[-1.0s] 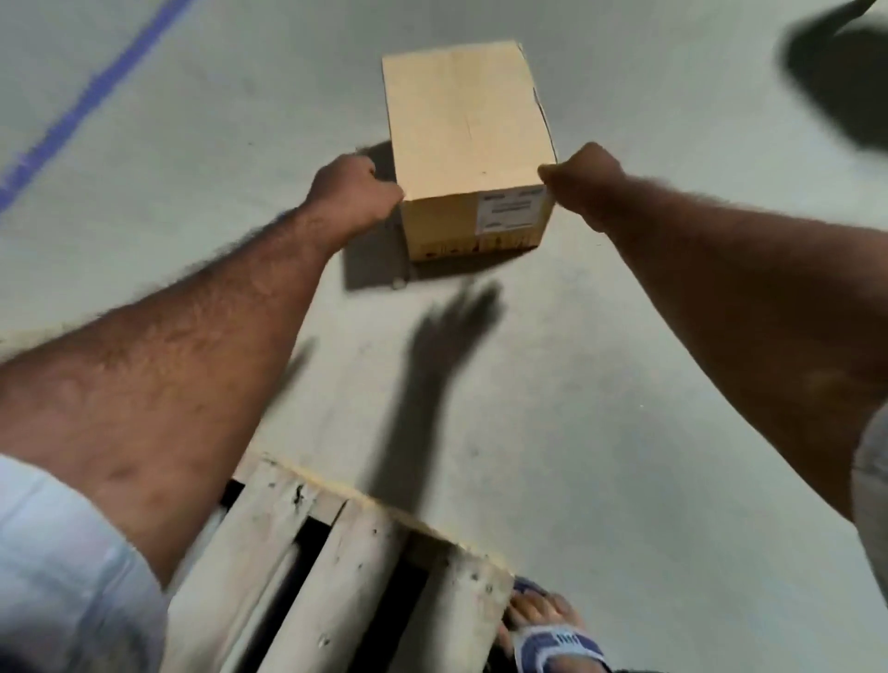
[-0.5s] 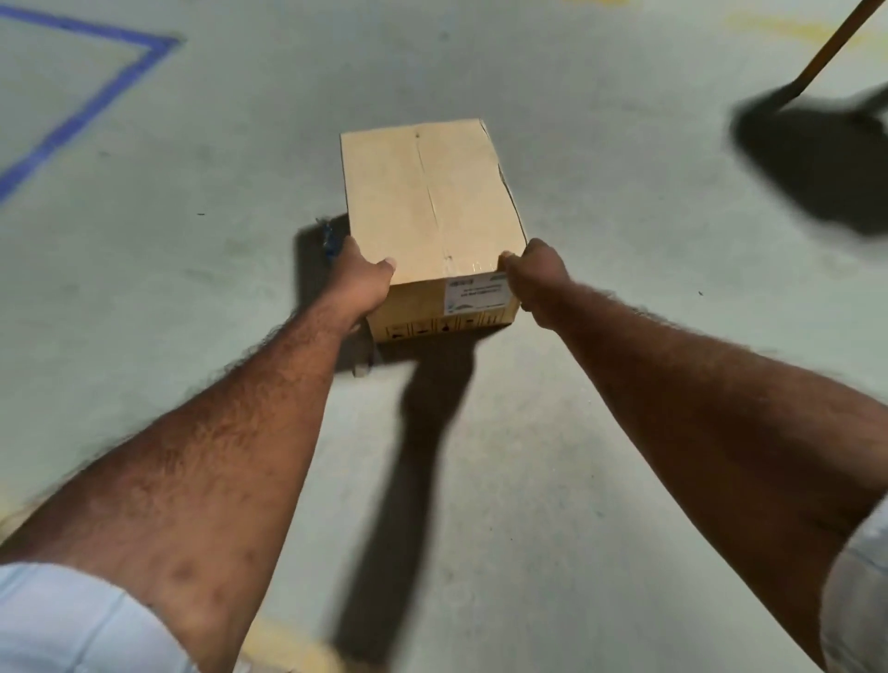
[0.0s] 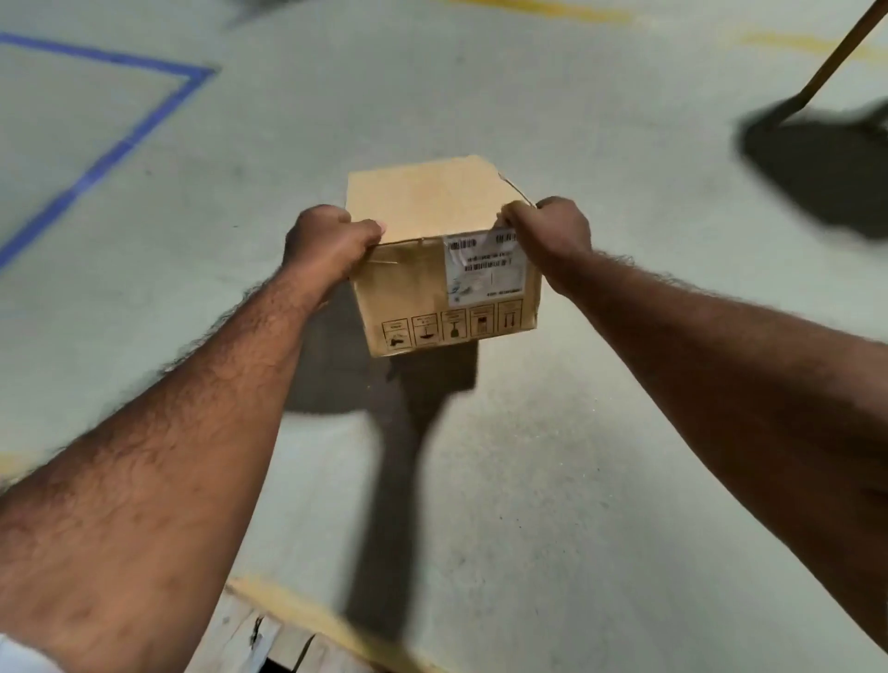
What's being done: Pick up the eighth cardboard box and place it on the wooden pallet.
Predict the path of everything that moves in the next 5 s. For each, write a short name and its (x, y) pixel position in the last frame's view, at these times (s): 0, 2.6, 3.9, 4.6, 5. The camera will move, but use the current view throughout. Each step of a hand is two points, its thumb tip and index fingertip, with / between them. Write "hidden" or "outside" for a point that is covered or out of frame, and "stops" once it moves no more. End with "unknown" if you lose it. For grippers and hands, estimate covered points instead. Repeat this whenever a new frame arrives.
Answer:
brown cardboard box with white labels: (441, 253) hidden hidden outside outside

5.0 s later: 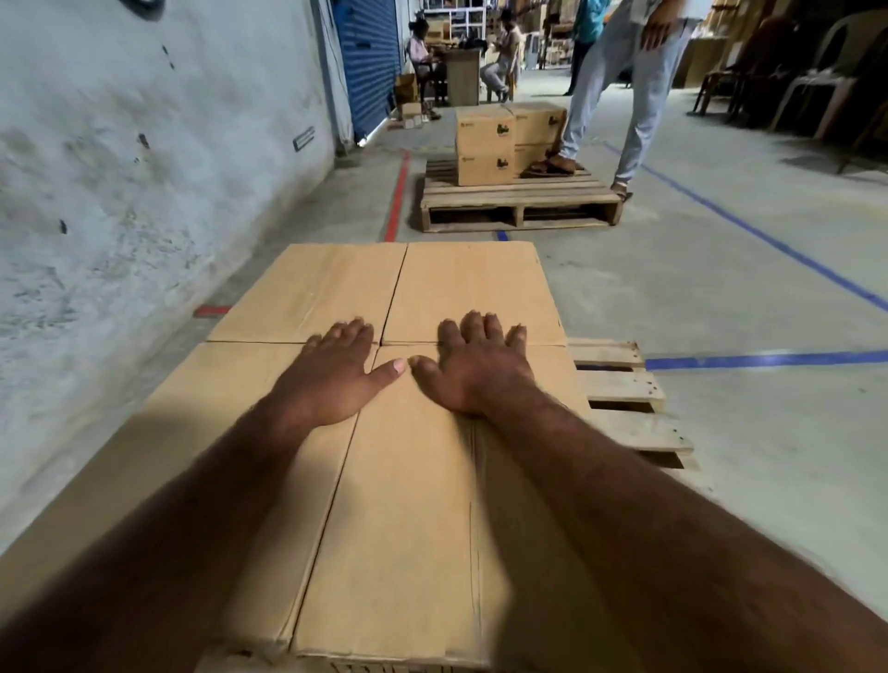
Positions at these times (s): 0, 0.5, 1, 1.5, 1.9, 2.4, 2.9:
left hand: (400, 361)/(368, 321) (397, 358)/(372, 323) (394, 360)/(374, 328) (391, 359)/(375, 326) (389, 357)/(373, 327) (385, 353)/(365, 322) (414, 468)/(358, 396)
right hand: (417, 358)/(450, 320) (420, 356)/(449, 323) (418, 356)/(447, 320) (418, 358)/(444, 323) (420, 357)/(446, 322) (433, 346)/(459, 339) (414, 456)/(449, 392)

